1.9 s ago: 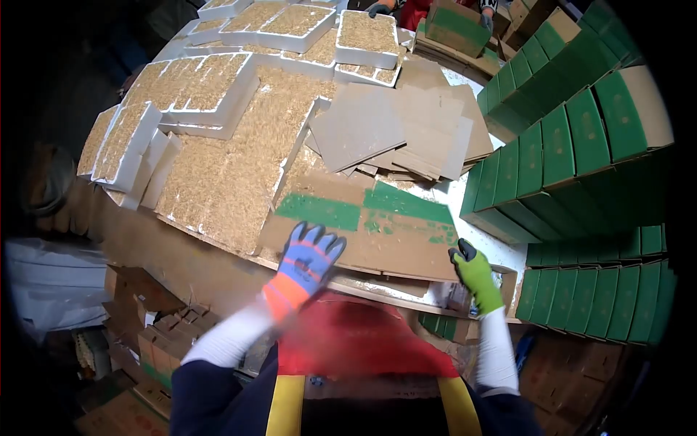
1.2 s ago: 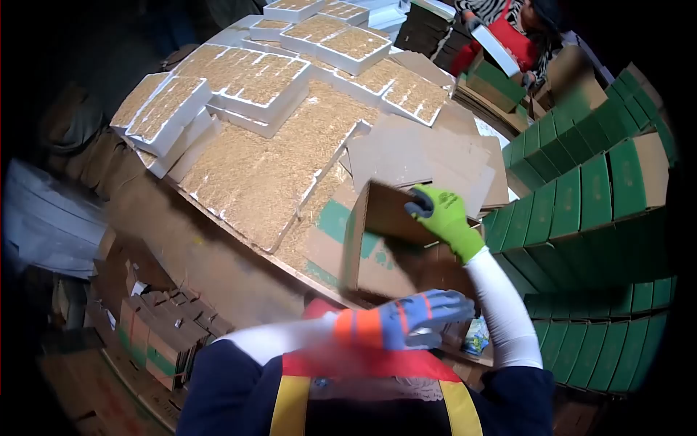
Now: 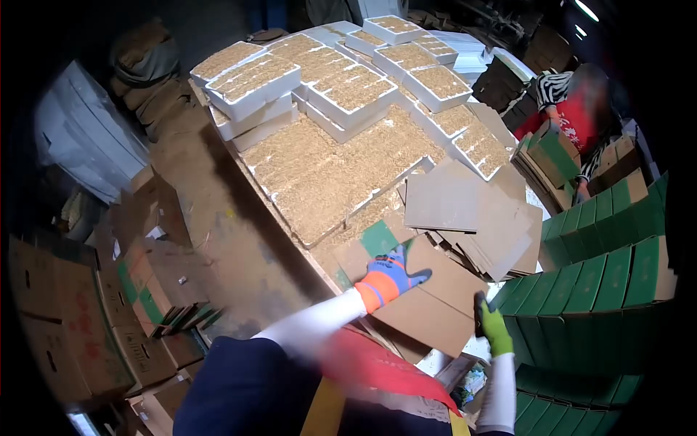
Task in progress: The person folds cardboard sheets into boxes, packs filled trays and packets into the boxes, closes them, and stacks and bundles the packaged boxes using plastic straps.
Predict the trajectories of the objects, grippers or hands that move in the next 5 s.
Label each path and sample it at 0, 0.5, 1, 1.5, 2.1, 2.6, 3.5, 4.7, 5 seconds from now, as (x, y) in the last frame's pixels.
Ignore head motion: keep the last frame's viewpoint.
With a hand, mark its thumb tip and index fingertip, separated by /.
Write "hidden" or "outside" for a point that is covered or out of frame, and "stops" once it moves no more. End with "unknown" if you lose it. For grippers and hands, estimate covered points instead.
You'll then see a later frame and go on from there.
green and brown cardboard box: (425, 294) (426, 304) (418, 303) (421, 304) (465, 307) (422, 306) stops
white foam tray filled with sawdust: (316, 193) (316, 193) (312, 191) (345, 202) (448, 306) (433, 308) (414, 305) (414, 305) hidden
flat cardboard sheet: (443, 197) (443, 197) (443, 197) (443, 197) (443, 197) (443, 197) (443, 205) (453, 222) (421, 303)
left hand: (427, 278)/(404, 245) (396, 294)/(387, 263) (313, 204)/(278, 214) (298, 202)/(308, 202) (418, 288)/(415, 260) (406, 294)/(395, 261) (423, 204)/(434, 164) (423, 227)/(443, 220) (405, 329)/(415, 329)
right hand: (477, 302)/(491, 294) (443, 352)/(459, 338) (463, 300)/(490, 286) (478, 308)/(489, 299) (479, 307)/(490, 296) (485, 313)/(489, 300) (496, 374)/(505, 369) (496, 378)/(502, 380) (474, 342)/(490, 334)

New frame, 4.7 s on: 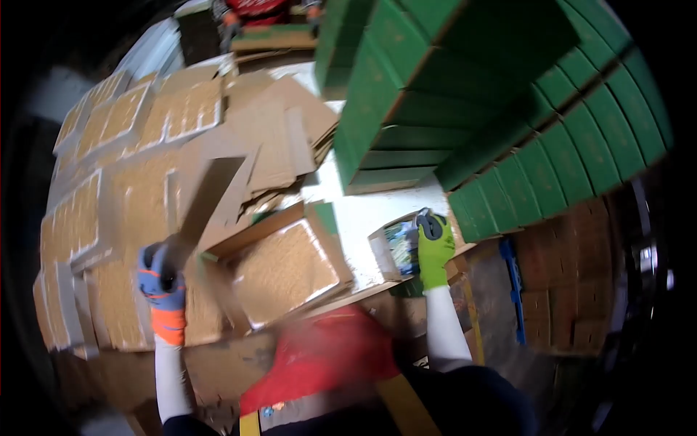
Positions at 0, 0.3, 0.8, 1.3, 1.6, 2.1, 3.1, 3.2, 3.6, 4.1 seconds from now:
green and brown cardboard box: (278, 272) (278, 272) (275, 268) (215, 124) hidden outside hidden hidden hidden hidden
green and brown cardboard box: (321, 220) (321, 220) (321, 220) (321, 220) (321, 220) (321, 220) (234, 254) (232, 228) (239, 233) (261, 234)
flat cardboard sheet: (205, 207) (280, 268) (276, 272) hidden hidden hidden hidden hidden hidden hidden
left hand: (178, 260)/(176, 238) (287, 308)/(295, 296) (262, 298)/(225, 283) (178, 212)/(203, 188) outside outside (181, 275)/(171, 266) (183, 242)/(173, 226) (252, 274)/(240, 259) (201, 259)/(200, 234)
right hand: (412, 227)/(421, 219) (339, 249)/(340, 227) (305, 267)/(311, 224) (402, 123)/(427, 71) (558, 35)/(560, 32) (536, 28)/(541, 30) (312, 237)/(308, 215) (285, 225)/(283, 203) (258, 189)/(261, 173) (254, 194)/(244, 160)

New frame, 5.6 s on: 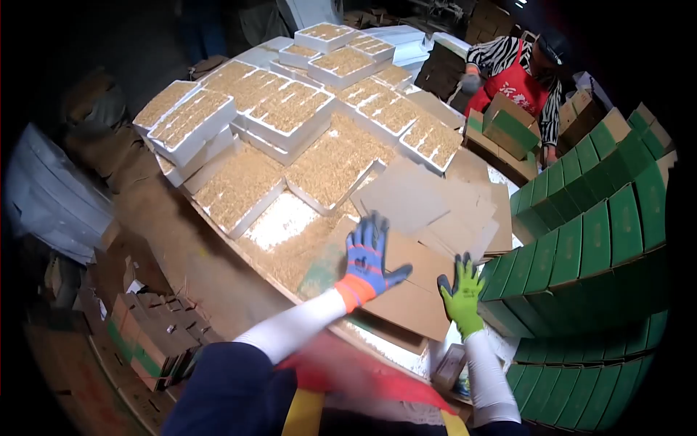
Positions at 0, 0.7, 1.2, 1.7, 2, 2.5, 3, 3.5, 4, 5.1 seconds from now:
green and brown cardboard box: (403, 283) (412, 304) (406, 297) (408, 293) (438, 306) (402, 294) stops
white foam tray filled with sawdust: (335, 163) (335, 163) (336, 156) (352, 201) (413, 284) (413, 292) (391, 295) (383, 294) (383, 294) hidden
flat cardboard sheet: (400, 196) (400, 196) (400, 196) (400, 196) (400, 196) (400, 196) (400, 196) (404, 194) (389, 159) (408, 296)
left hand: (405, 267)/(386, 229) (361, 305)/(356, 276) (322, 176)/(292, 196) (297, 201)/(312, 200) (364, 259)/(369, 250) (396, 287)/(381, 246) (376, 300)/(387, 285) (391, 208)/(383, 179) (366, 163)/(365, 148) (388, 317)/(402, 307)
right hand: (454, 274)/(478, 254) (435, 331)/(459, 314) (450, 297)/(474, 279) (461, 296)/(468, 284) (461, 293)/(468, 280) (443, 295)/(457, 281) (421, 320)/(448, 285) (490, 382)/(499, 379) (483, 366)/(487, 369) (480, 335)/(484, 326)

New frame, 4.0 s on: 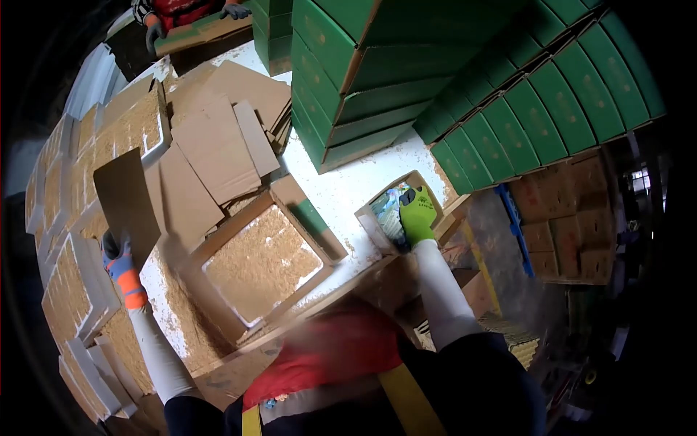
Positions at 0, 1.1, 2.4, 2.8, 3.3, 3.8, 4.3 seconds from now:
green and brown cardboard box: (310, 216) (310, 216) (310, 216) (310, 216) (255, 271) (219, 273) (236, 307)
flat cardboard sheet: (127, 207) (252, 279) hidden hidden hidden hidden hidden
left hand: (125, 234)/(113, 228) (267, 307)/(262, 286) unknown
right hand: (405, 195)/(412, 190) (341, 226)/(333, 213) unknown

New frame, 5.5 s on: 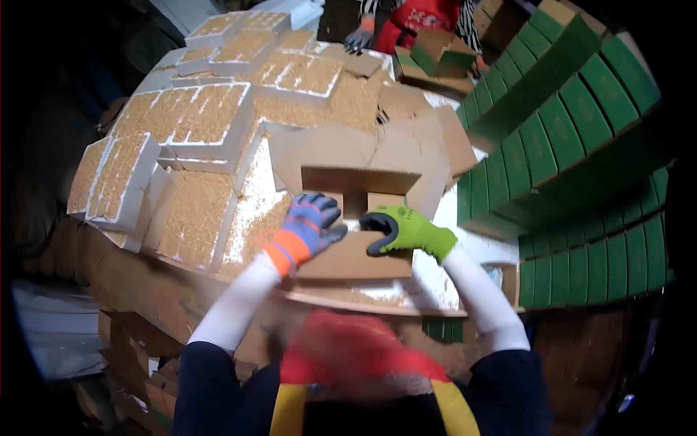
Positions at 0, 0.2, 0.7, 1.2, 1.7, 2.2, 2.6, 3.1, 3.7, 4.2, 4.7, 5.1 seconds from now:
green and brown cardboard box: (357, 223) (355, 225) (366, 211) (351, 248) (376, 227) (327, 255) (307, 221) (344, 246) (344, 246) (344, 246) (344, 246) (341, 241)
white foam tray filled with sawdust: (210, 114) (210, 114) (210, 114) (210, 114) (210, 116) (342, 188) (356, 243) (340, 250) (340, 250) (340, 250) hidden hidden
flat cardboard sheet: hidden hidden hidden hidden hidden hidden hidden (312, 162) (301, 149) (360, 158) (344, 237) (344, 237)
flat cardboard sheet: hidden hidden hidden hidden hidden hidden hidden hidden hidden (418, 175) (424, 260) (424, 260)
small blue and green packet: hidden hidden hidden hidden hidden hidden hidden hidden (504, 286) (465, 237) hidden hidden
left hand: (336, 231)/(341, 210) (339, 230)/(332, 200) (329, 257)/(310, 214) (298, 257)/(287, 236) (306, 252)/(296, 238) (296, 232)/(288, 216) (298, 225)/(298, 219) (294, 175)/(283, 155) (280, 146)/(278, 134) (317, 202)/(332, 188) (316, 261)/(327, 246) (314, 248)/(292, 223)
right hand: (381, 240)/(377, 217) (404, 157)/(413, 133) (426, 246)/(402, 250) (411, 226)/(408, 209) (217, 132)/(242, 126) (389, 171)/(381, 160) (393, 217)/(385, 204) (361, 234)/(359, 217) (503, 282)/(509, 287) (468, 248)/(473, 237) (439, 250)/(439, 240) (370, 249)/(387, 235)

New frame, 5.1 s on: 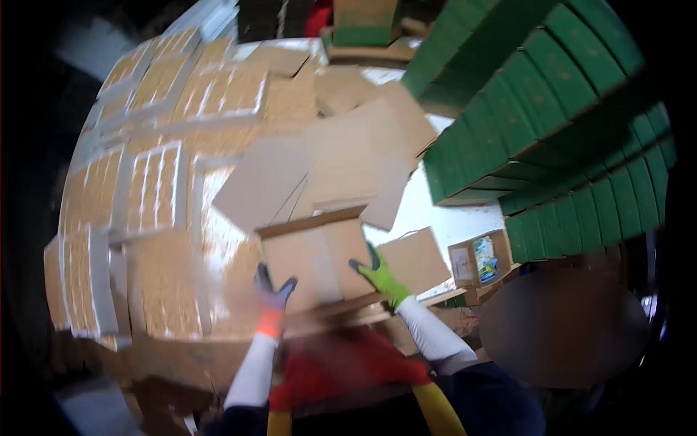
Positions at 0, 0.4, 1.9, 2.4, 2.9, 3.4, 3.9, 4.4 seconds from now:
green and brown cardboard box: (319, 265) (368, 160) hidden hidden hidden hidden hidden hidden
tall stack of green boxes: (528, 125) (528, 125) hidden hidden hidden (555, 72) (548, 74) (499, 115)
left hand: (294, 282)/(264, 263) (286, 205)/(312, 179) unknown
right hand: (352, 266)/(364, 243) (490, 181)/(485, 141) unknown

